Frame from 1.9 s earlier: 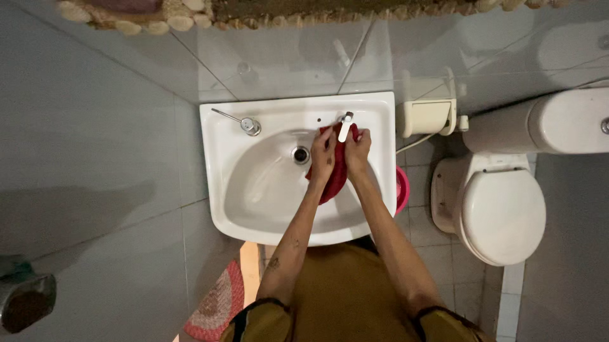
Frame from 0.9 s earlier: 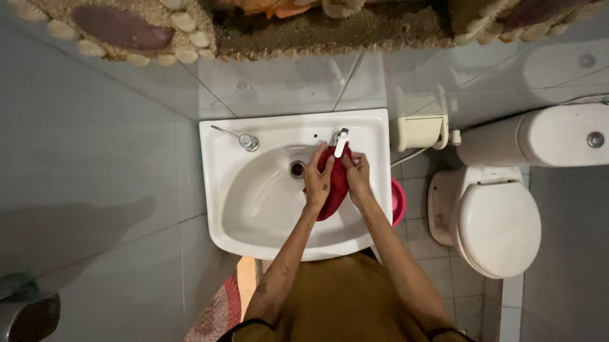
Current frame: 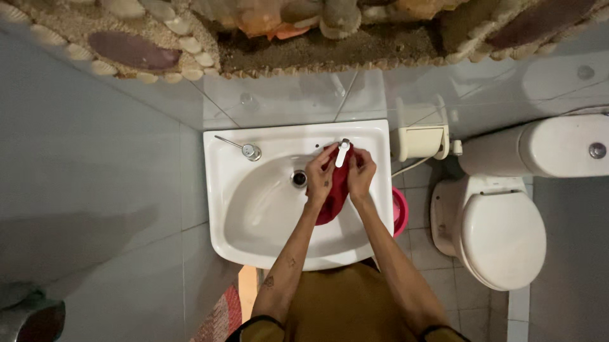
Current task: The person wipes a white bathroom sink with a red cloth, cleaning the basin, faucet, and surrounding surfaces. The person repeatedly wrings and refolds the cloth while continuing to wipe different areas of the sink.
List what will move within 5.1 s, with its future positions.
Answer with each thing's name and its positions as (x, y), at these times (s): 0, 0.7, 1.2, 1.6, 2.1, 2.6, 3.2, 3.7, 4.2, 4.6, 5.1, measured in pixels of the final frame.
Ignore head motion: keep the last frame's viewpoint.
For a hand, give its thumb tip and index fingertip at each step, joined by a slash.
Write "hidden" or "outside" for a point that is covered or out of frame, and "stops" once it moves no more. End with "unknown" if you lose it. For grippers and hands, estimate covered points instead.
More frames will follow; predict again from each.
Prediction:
red cloth: (337, 188) (334, 187) (338, 187) (337, 191) (335, 196) (332, 197) (334, 196) (335, 201) (335, 184) stops
left hand: (335, 160)/(336, 143) (333, 160)/(335, 147) (337, 154)/(340, 143) (339, 144)/(341, 141) (336, 158)/(338, 146) (333, 153)/(337, 146) (331, 158)/(339, 142) (330, 179)/(329, 168) (335, 148)/(330, 145) (339, 164)/(336, 150) (336, 156)/(333, 150)
right hand: (351, 156)/(351, 150) (348, 158)/(347, 152) (351, 152)/(350, 149) (351, 149)/(350, 152) (349, 162)/(349, 151) (350, 152)/(346, 157) (350, 153)/(345, 156) (349, 176)/(345, 179) (345, 143)/(347, 150) (344, 161)/(348, 147) (344, 151)/(346, 147)

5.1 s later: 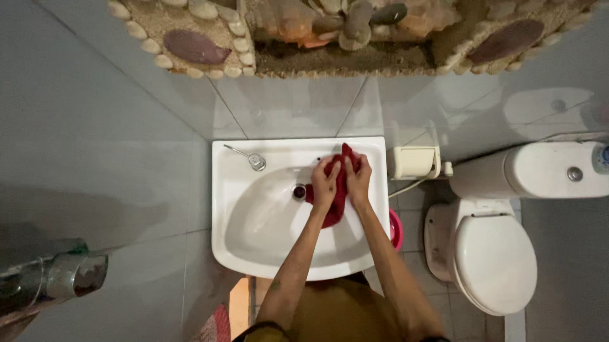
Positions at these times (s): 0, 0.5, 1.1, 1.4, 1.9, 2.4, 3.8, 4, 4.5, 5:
red cloth: (339, 188) (337, 190) (338, 193) (339, 197) (338, 195) (337, 198) (337, 200) (335, 201) (335, 202) (335, 207)
left hand: (339, 160)/(336, 155) (337, 161)/(334, 162) (336, 172)/(338, 160) (338, 171)/(340, 159) (337, 170)/(340, 157) (330, 185)/(331, 178) (336, 173)/(335, 164) (334, 178)/(331, 187) (333, 176)/(333, 171) (333, 177)/(334, 169)
right hand: (347, 156)/(348, 152) (346, 156)/(348, 159) (347, 170)/(341, 170) (347, 170)/(342, 178) (345, 169)/(339, 172) (341, 185)/(339, 185) (349, 172)/(349, 175) (342, 183)/(343, 184) (342, 173)/(345, 176) (345, 174)/(346, 175)

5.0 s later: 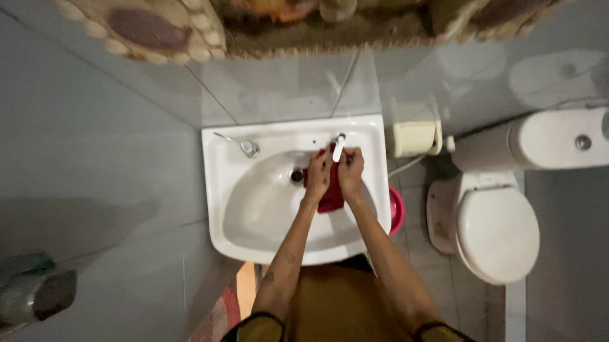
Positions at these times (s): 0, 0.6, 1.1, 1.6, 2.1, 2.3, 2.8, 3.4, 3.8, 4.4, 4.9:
red cloth: (333, 185) (337, 188) (340, 172) (338, 173) (342, 179) (336, 185) (337, 183) (341, 179) (340, 185) stops
left hand: (330, 155)/(330, 146) (322, 178)/(318, 167) (339, 176)/(337, 164) (339, 172)/(329, 159) stops
right hand: (342, 151)/(343, 152) (359, 183)/(361, 183) (354, 141)/(350, 133) (353, 133)/(349, 139) (354, 134)/(344, 137) (348, 149)/(344, 142) (351, 142)/(345, 143) (351, 134)/(341, 140) (350, 144)/(343, 153) (348, 151)/(344, 156) (346, 152)/(341, 156)

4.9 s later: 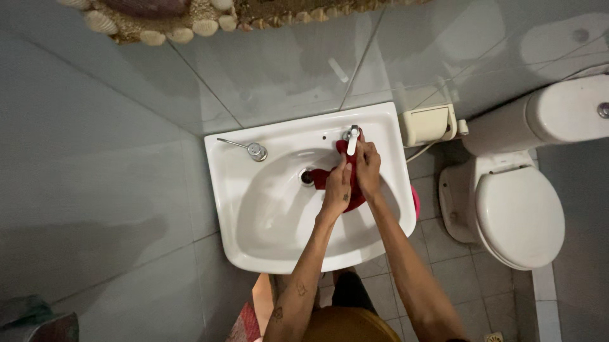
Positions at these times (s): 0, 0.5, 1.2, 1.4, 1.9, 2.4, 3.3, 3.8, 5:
red cloth: (352, 179) (355, 179) (354, 177) (354, 177) (338, 189) (342, 165) (336, 159) (333, 160) (330, 167)
left hand: (350, 164)/(345, 152) (350, 161)/(346, 150) (349, 162)/(345, 152) (349, 161)/(344, 152) (319, 187)/(328, 186) (341, 134)/(344, 129) (348, 141)/(345, 152) (345, 129)/(343, 127) (346, 155)/(342, 157)
right hand: (359, 142)/(354, 148) (363, 132)/(356, 135) (363, 127)/(356, 138) (360, 146)/(357, 152) (368, 172)/(364, 164) (395, 153)/(391, 143) (404, 145)/(401, 145) stops

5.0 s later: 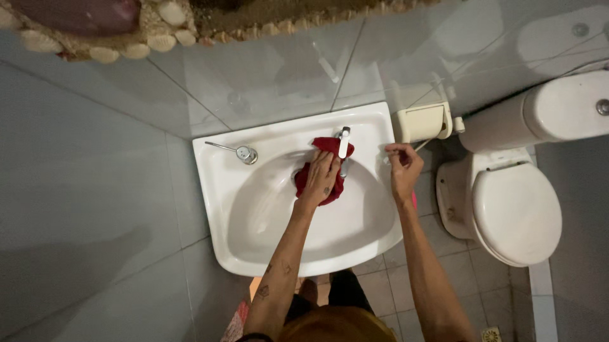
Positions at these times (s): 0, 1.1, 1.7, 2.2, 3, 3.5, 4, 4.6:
red cloth: (322, 173) (375, 203) (362, 182) (364, 174) (361, 179) (372, 197) (366, 170) (369, 202)
left hand: (337, 161)/(334, 163) (343, 186)/(344, 177) (349, 171)/(342, 156) stops
right hand: (393, 153)/(388, 150) (392, 176)/(410, 168) (356, 165)/(356, 142) (369, 152)/(377, 133) (362, 158)/(357, 143) (386, 192)/(391, 169) (374, 148)/(378, 130) (383, 195)/(390, 174)

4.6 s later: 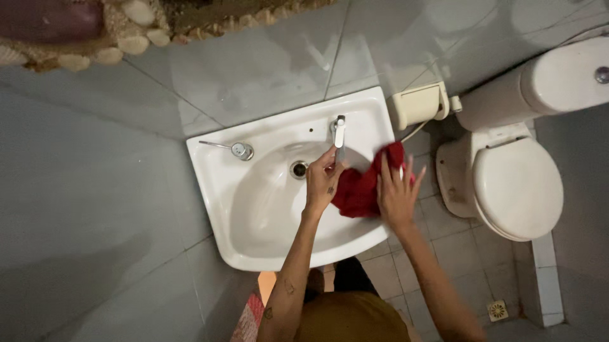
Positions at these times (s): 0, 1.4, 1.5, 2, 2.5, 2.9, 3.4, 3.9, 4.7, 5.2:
red cloth: (365, 186) (361, 187) (359, 194) (311, 226) (367, 242) (352, 239) (297, 194) (294, 175) (287, 181) (321, 178)
left hand: (343, 160)/(336, 140) (337, 175)/(319, 156) (336, 187)/(318, 171) (338, 223)/(332, 214) (366, 256)/(350, 249) (274, 259)/(268, 263) (339, 211)/(329, 206) (329, 177)/(305, 159) (316, 176)/(289, 163) (340, 194)/(330, 164)
right hand: (379, 177)/(385, 156) (377, 189)/(380, 161) (381, 207)/(383, 182) (347, 233)/(351, 221) (404, 219)/(406, 210) (420, 217)/(434, 202) (379, 191)/(381, 180) (380, 183)/(387, 173) stops

